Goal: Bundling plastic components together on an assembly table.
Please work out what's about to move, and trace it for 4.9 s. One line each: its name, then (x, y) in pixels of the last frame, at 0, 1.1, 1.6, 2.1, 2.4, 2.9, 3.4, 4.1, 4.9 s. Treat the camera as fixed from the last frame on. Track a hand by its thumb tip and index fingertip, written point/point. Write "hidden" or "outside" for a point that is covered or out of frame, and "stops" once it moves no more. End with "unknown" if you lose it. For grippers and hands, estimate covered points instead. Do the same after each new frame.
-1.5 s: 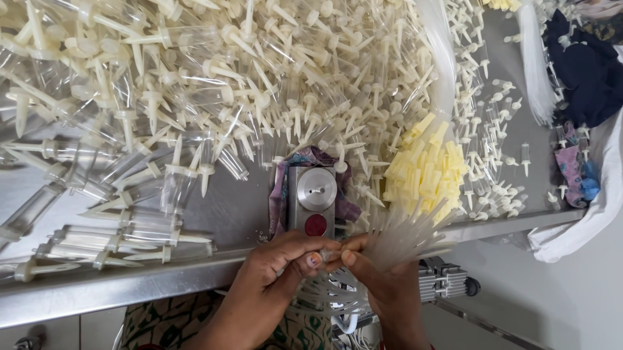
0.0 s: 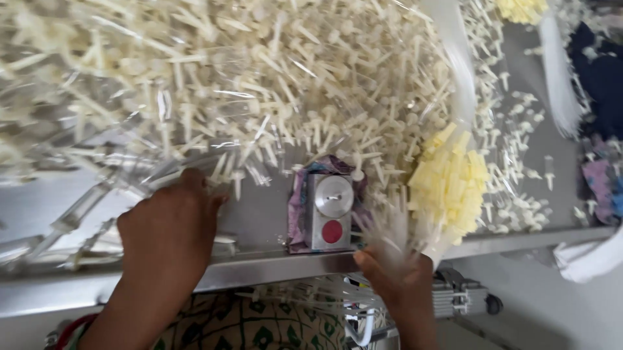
bundle of clear plastic tubes: (392, 248) (373, 266) (373, 256) (404, 265) (380, 264) (380, 258) (398, 261) (355, 285) (400, 250)
clear drip chamber with white spike: hidden (225, 196) (282, 229) (344, 266) (325, 275) hidden hidden hidden hidden
clear drip chamber with white spike: hidden (237, 168) (237, 168) (237, 168) (237, 168) (286, 217) (339, 267) (321, 280) hidden
clear drip chamber with white spike: (191, 235) (191, 235) (191, 235) (191, 235) (191, 235) (191, 235) (191, 235) (191, 235) (275, 239)
left hand: (222, 204)/(196, 197) (317, 282)/(332, 266) (217, 232)/(230, 214) (338, 276)/(354, 256) (325, 279)/(331, 262) (278, 209)/(261, 182) (332, 274)/(346, 260) (328, 283)/(334, 272) (270, 245)/(288, 225)
right hand: (364, 257)/(369, 254) (351, 283)/(346, 264) (353, 257)/(359, 245) (364, 270)/(363, 261) (347, 275)/(345, 266) (353, 267)/(357, 258) (356, 270)/(351, 266) (337, 293)/(335, 281) (355, 259)/(355, 251)

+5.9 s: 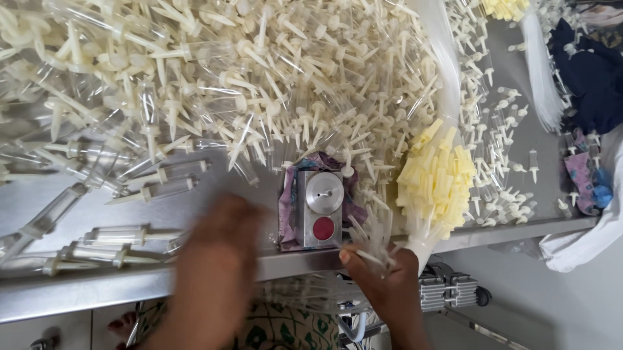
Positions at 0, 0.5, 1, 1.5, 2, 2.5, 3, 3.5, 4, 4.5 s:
bundle of clear plastic tubes: (376, 248) (378, 229) (364, 235) (348, 258) (349, 223) (359, 227) (330, 241) (325, 223) (376, 234) (389, 224)
clear drip chamber with white spike: (165, 189) (229, 245) (279, 290) (315, 278) hidden hidden hidden hidden hidden hidden
clear drip chamber with white spike: hidden hidden hidden (183, 164) (250, 202) (314, 238) (283, 258) hidden hidden hidden
clear drip chamber with white spike: hidden hidden hidden hidden hidden (169, 169) (169, 169) (250, 210) (320, 244) hidden
left hand: (238, 246)/(262, 216) (262, 235)/(269, 210) (293, 264)/(312, 249) (312, 267)/(319, 265) (240, 175)/(252, 160) (305, 244)/(318, 228) (300, 262)/(307, 249) (177, 181)/(185, 161) (309, 247)/(321, 236) (275, 273)/(289, 250)
right hand: (342, 260)/(343, 255) (333, 237)/(331, 234) (324, 253)/(319, 249) (323, 269)/(318, 253) (336, 235)/(341, 233) (329, 238)/(323, 236) (311, 257)/(308, 247) (319, 239)/(325, 226) (337, 243)/(335, 241) (354, 224)/(349, 223)

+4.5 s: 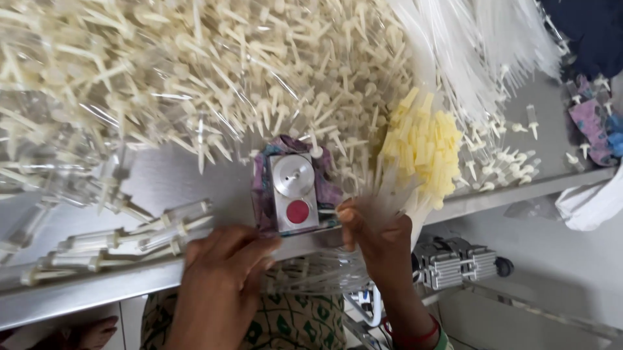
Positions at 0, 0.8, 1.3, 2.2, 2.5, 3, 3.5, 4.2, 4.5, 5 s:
bundle of clear plastic tubes: (382, 207) (379, 210) (361, 233) (373, 230) (347, 241) (334, 221) (374, 224) (362, 229) (334, 241) (332, 222)
clear drip chamber with white spike: hidden hidden hidden (324, 243) (290, 258) hidden hidden hidden hidden hidden
clear drip chamber with white spike: hidden hidden hidden hidden hidden hidden (319, 234) (311, 245) (290, 250) hidden
left hand: (269, 266)/(280, 242) (334, 310)/(342, 279) (294, 265)/(315, 247) (309, 254)/(327, 233) (312, 265)/(319, 258) (210, 167)/(213, 147) (310, 243)/(323, 226) (301, 251)/(319, 233) (300, 249)/(306, 247) (188, 161)/(188, 141)
right hand: (345, 211)/(342, 210) (343, 228)/(347, 228) (333, 251)/(329, 241) (339, 242)/(337, 238) (325, 258)/(331, 253) (324, 235)/(325, 226) (338, 232)/(336, 225) (332, 241)/(332, 238) (319, 257)/(316, 243) (327, 239)/(338, 232)

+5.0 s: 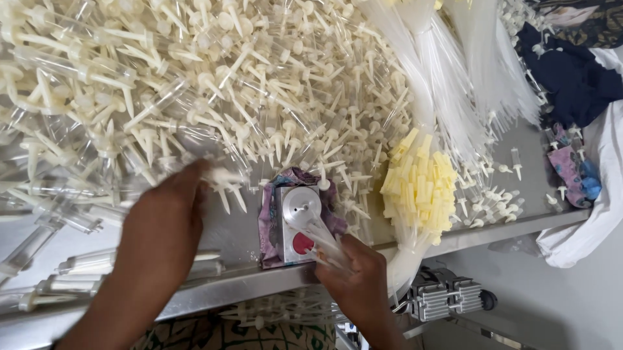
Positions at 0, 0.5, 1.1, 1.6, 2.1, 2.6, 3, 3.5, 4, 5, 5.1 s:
bundle of clear plastic tubes: (328, 248) (364, 252) (343, 263) (357, 240) (362, 249) (327, 265) (334, 263) (364, 250) (340, 259) (366, 249) (361, 251)
clear drip chamber with white spike: hidden (309, 268) (288, 274) hidden hidden hidden hidden hidden hidden hidden hidden
clear drip chamber with white spike: hidden hidden hidden hidden (308, 265) (273, 281) hidden hidden hidden hidden hidden
clear drip chamber with white spike: hidden hidden hidden hidden (240, 200) (240, 200) (240, 200) (272, 235) (299, 281) hidden hidden
clear drip chamber with white spike: hidden hidden hidden hidden (223, 209) (223, 209) (223, 209) (223, 209) (223, 209) (309, 267) (308, 270)
left hand: (195, 187)/(195, 167) (304, 274)/(322, 260) (284, 265)/(298, 253) (205, 235)/(212, 205) (293, 277)/(315, 257) (298, 288)/(302, 272) (300, 271)/(302, 273) (274, 254)/(281, 228) (296, 292)/(310, 267) (308, 272)/(321, 258) (302, 279)/(318, 258)
right hand: (323, 265)/(333, 258) (332, 265)/(331, 258) (323, 275)/(326, 279) (328, 253)/(330, 247) (329, 260)/(327, 255) (311, 283)/(304, 280) (311, 279)/(314, 276) (328, 260)/(330, 257) (320, 277)/(314, 272) (337, 259)/(331, 258) (332, 262)/(328, 261)

